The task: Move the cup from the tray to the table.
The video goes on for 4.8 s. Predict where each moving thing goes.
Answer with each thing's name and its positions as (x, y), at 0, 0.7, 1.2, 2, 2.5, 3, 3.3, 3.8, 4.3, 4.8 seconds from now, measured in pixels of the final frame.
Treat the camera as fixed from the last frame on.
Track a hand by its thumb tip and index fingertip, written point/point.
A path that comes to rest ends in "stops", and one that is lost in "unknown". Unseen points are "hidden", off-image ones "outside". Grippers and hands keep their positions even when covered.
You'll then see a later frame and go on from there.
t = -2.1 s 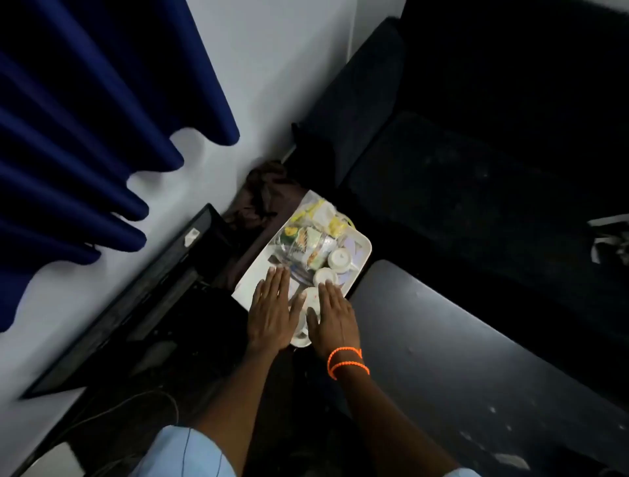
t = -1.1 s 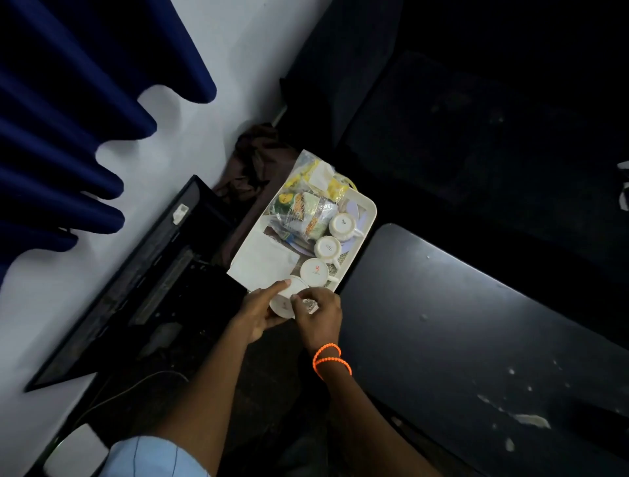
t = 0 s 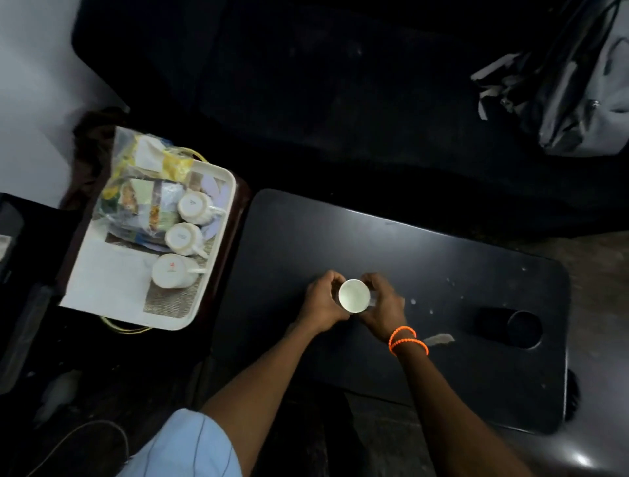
white mug: (355, 296) (371, 309) stops
white mug: (174, 270) (174, 270) (174, 270) (181, 277) (320, 299) (345, 320) stops
small white teacup: (184, 239) (184, 239) (184, 239) (184, 239) (184, 239) (184, 239) (184, 239) (174, 238) (172, 242) (254, 274)
left hand: (348, 318)/(342, 288) (358, 327)/(347, 282) (142, 267)/(131, 266) (171, 270)/(183, 257) (299, 309)/(311, 284) (324, 323)/(340, 303) (321, 316)/(324, 292) (152, 229)/(147, 232) (162, 233)/(171, 238) (268, 304)/(257, 267)
right hand: (352, 313)/(361, 284) (371, 326)/(382, 293) (228, 298)/(232, 269) (181, 280)/(190, 278) (304, 314)/(327, 297) (326, 329)/(346, 319) (328, 345)/(357, 360) (195, 269)/(209, 255) (182, 246)/(181, 233) (259, 287)/(259, 267)

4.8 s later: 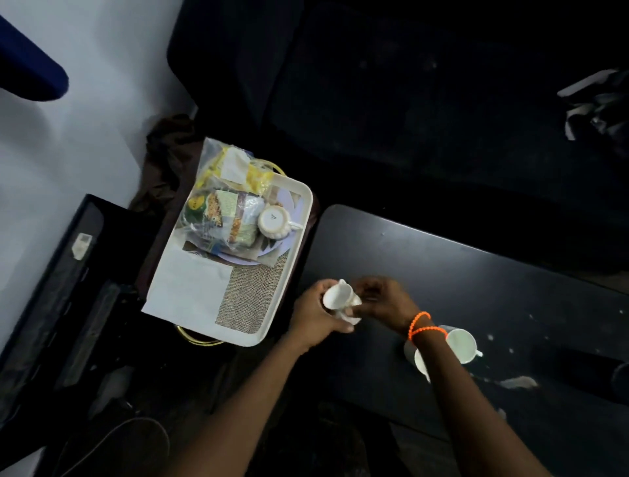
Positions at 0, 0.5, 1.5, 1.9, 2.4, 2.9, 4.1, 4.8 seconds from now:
small white teacup: (341, 299) (393, 323) (403, 331) stops
small white teacup: (274, 222) (274, 222) (274, 222) (270, 219) (290, 219) (393, 250) (418, 304) (418, 304)
left hand: (353, 332)/(340, 290) (384, 340)/(389, 307) (323, 284)/(322, 272) (243, 212)/(254, 229) (274, 220)/(281, 217) (391, 271)/(381, 242) (380, 303)/(381, 288) (459, 367)/(468, 334)
right hand: (346, 314)/(346, 292) (399, 329)/(394, 311) (371, 281)/(362, 266) (280, 233)/(283, 208) (301, 220)/(301, 213) (394, 274)/(406, 241) (479, 317)/(474, 302) (452, 366)/(471, 341)

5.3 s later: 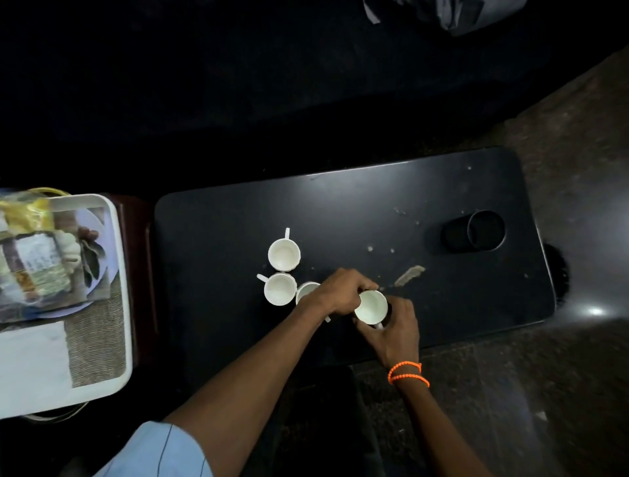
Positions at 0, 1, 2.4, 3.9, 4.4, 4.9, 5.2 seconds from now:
white mug: (371, 307) (375, 321) stops
white mug: (307, 293) (307, 293) (299, 334) stops
small white teacup: (284, 255) (284, 255) (284, 255) (337, 247) (351, 250) stops
left hand: (353, 295)/(375, 285) (300, 331)/(293, 328) (291, 354)/(293, 326) (324, 256)/(329, 258) (339, 256)/(341, 261) (262, 279)/(252, 283) (263, 275)/(276, 291)
right hand: (355, 322)/(380, 307) (330, 305)/(336, 283) (304, 348)/(312, 324) (354, 253)/(343, 241) (366, 256)/(354, 245) (316, 267)/(311, 252) (295, 283)/(287, 268)

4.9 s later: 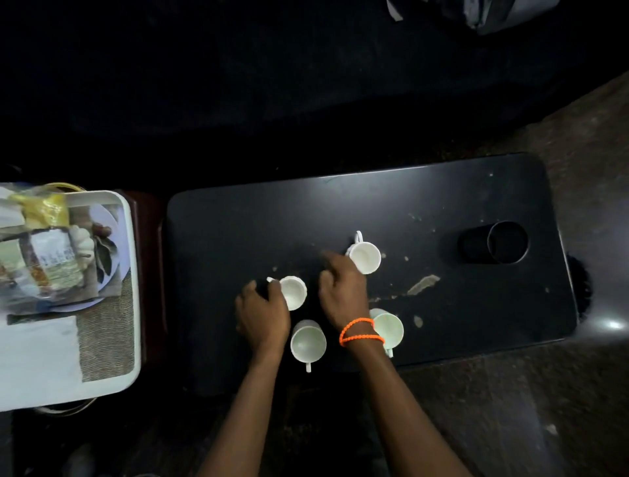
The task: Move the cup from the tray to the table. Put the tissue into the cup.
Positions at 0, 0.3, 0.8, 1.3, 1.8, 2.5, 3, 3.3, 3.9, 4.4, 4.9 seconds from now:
small white teacup: (291, 292) (291, 289) (297, 265) stops
white tissue: (39, 359) (39, 359) (39, 359) (39, 359) (39, 359) (18, 355) (13, 359) (43, 314) (224, 244) (422, 229) (548, 249)
left hand: (272, 283)/(262, 286) (273, 279)/(285, 296) (278, 257)/(290, 269) (278, 256)/(289, 269) (200, 311)/(210, 303) (47, 385)/(48, 367) (21, 398)/(20, 374) outside/(38, 335) (211, 249)/(213, 245) (401, 237)/(405, 240) (537, 263)/(530, 264)
right hand: (328, 273)/(323, 258) (305, 288)/(298, 272) (309, 269)/(301, 257) (308, 271)/(301, 257) (266, 280)/(261, 258) (53, 335)/(68, 315) (21, 356)/(27, 345) (34, 328)/(46, 306) (243, 243)/(245, 228) (437, 251)/(441, 235) (554, 271)/(555, 252)

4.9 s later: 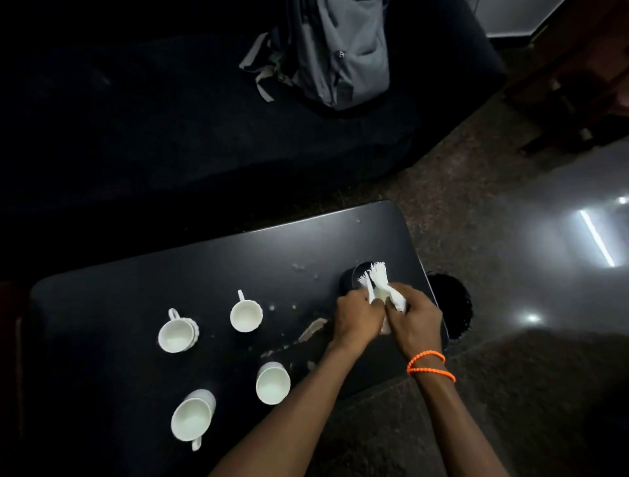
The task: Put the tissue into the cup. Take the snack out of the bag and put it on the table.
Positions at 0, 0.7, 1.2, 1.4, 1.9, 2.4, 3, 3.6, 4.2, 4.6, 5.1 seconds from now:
white tissue: (380, 286) (371, 276) (372, 280) (371, 287) (340, 325) (334, 329) (345, 319) stops
black tumbler cup: (357, 278) (357, 279) (361, 282) (359, 287) (329, 320) (320, 325) hidden hidden hidden hidden hidden
left hand: (376, 300)/(376, 300) (332, 257)/(348, 272) (345, 258)/(349, 273) (344, 267)/(349, 277) (313, 305)/(330, 312) (301, 308)/(311, 314) (162, 256)/(184, 271) outside outside outside outside
right hand: (389, 304)/(388, 287) (386, 263)/(391, 261) (398, 257)/(377, 272) (401, 264)/(375, 276) (375, 302)/(346, 311) (365, 302)/(336, 318) (239, 229)/(245, 238) outside outside outside outside

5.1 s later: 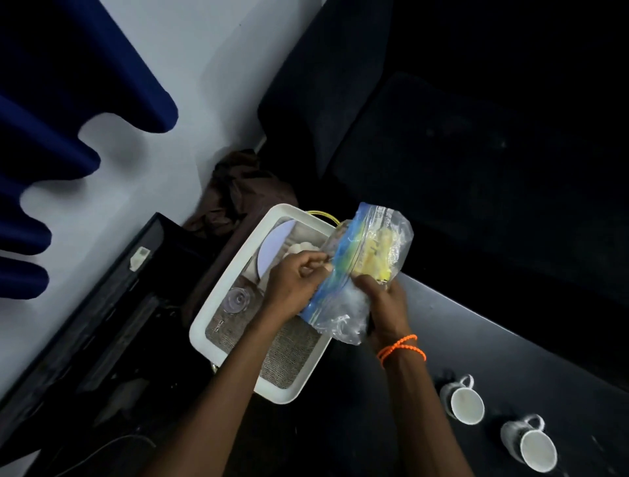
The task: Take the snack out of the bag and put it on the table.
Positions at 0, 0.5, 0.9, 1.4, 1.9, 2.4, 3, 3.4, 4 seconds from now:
clear zip bag with blue seal: (356, 271) (393, 324) (406, 342) (408, 337) (395, 339) (393, 326) (394, 336) (412, 333) (380, 328)
silvery snack packet: hidden hidden hidden hidden hidden hidden (398, 351) (389, 346) (498, 344)
yellow snack packet: (375, 253) (412, 294) (395, 299) (396, 302) (391, 298) (381, 294) (396, 309) (397, 305) (383, 302)
left hand: (330, 266)/(329, 255) (383, 281)/(398, 298) (439, 333)/(441, 333) (447, 352)/(422, 327) (409, 318)/(402, 326) (405, 334)/(391, 306) (379, 320)/(389, 301) (378, 308)/(376, 302) (344, 291)/(346, 288)
right hand: (352, 281)/(358, 273) (406, 323)/(397, 320) (430, 326)/(415, 320) (423, 330)/(412, 331) (420, 327)/(402, 323) (407, 320)/(386, 311) (433, 335)/(421, 334) (390, 332)/(385, 320) (501, 354)/(516, 336)

